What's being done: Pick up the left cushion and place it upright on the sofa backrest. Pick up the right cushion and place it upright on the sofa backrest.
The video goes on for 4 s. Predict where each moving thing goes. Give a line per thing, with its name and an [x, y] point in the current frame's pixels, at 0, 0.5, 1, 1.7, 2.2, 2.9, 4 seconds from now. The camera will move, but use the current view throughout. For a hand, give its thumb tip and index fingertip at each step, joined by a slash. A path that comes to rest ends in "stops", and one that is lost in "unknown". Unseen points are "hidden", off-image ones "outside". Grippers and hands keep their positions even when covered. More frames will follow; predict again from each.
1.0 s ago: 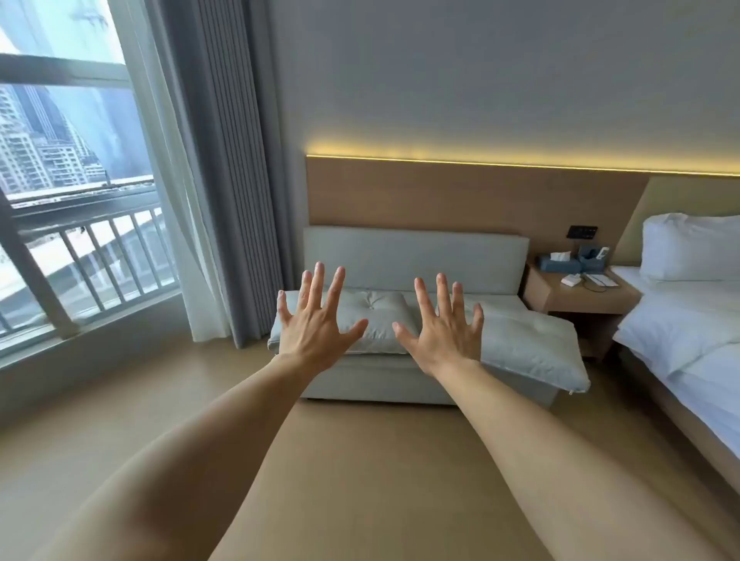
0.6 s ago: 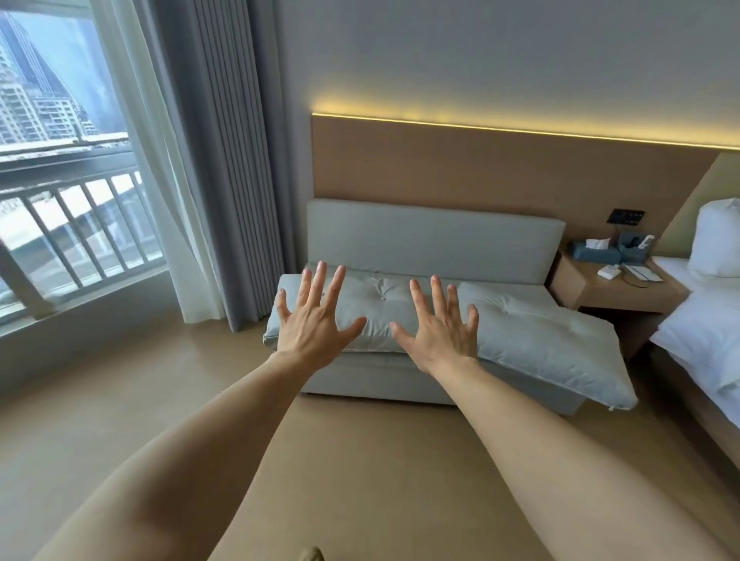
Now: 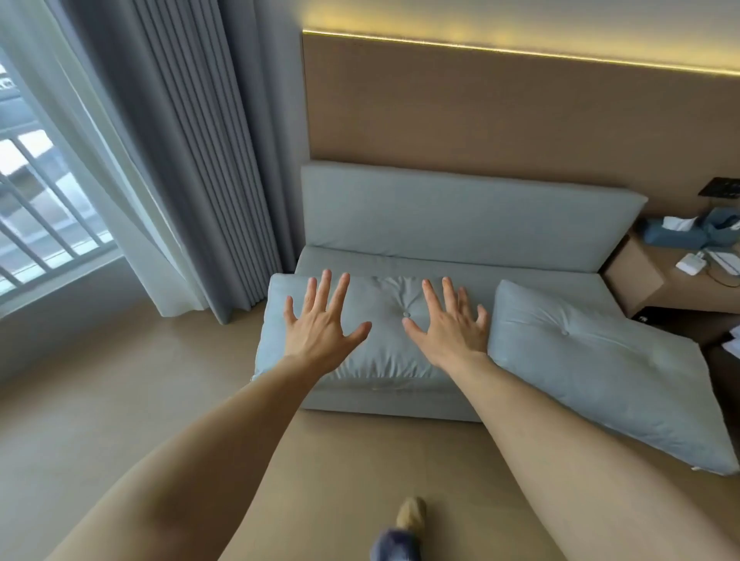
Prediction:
grey buttoned cushion: [370, 331] [370, 331] [370, 331] [368, 333] [380, 263] [378, 230] [420, 235]
left hand: [370, 320]/[343, 271] [390, 256]/[369, 233] [368, 268]/[351, 253] [343, 283]/[342, 289] [362, 222]/[357, 212] [362, 204]/[360, 177] [590, 267]/[566, 265]
right hand: [406, 315]/[429, 278] [405, 256]/[419, 239] [393, 270]/[401, 255] [383, 284]/[382, 286] [407, 226]/[412, 214] [401, 209]/[406, 180] [619, 280]/[625, 276]

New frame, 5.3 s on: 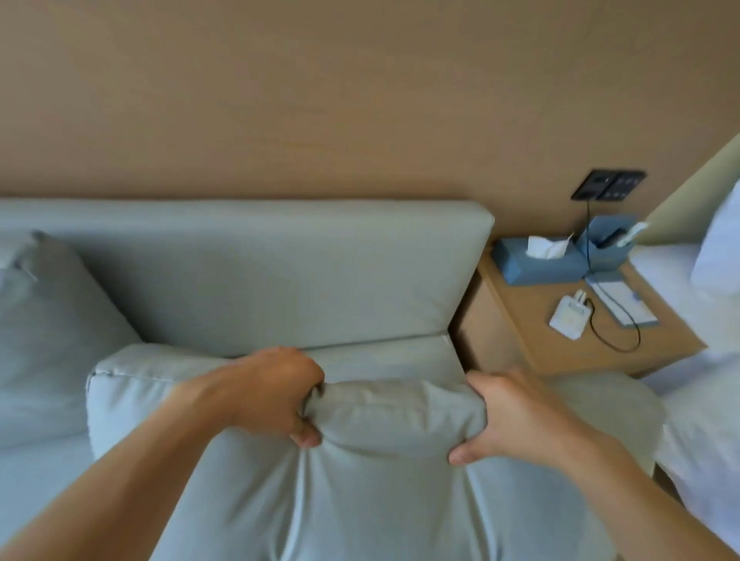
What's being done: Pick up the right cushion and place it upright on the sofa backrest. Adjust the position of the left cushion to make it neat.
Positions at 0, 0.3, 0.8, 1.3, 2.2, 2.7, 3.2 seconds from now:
grey buttoned cushion: [46, 341] [46, 341] [46, 341] [46, 341] [46, 341] [46, 341] outside
grey buttoned cushion: [387, 492] [359, 349] [360, 329] [357, 332] [326, 333] [366, 318] [366, 318]
left hand: [319, 445]/[310, 406] [303, 298]/[284, 258] [330, 303]/[315, 235] [392, 300]/[372, 213] [367, 295]/[361, 233] outside outside
right hand: [451, 472]/[471, 413] [425, 312]/[454, 265] [411, 298]/[428, 230] [573, 240]/[570, 256] [528, 244]/[507, 265] [88, 222]/[118, 173] outside

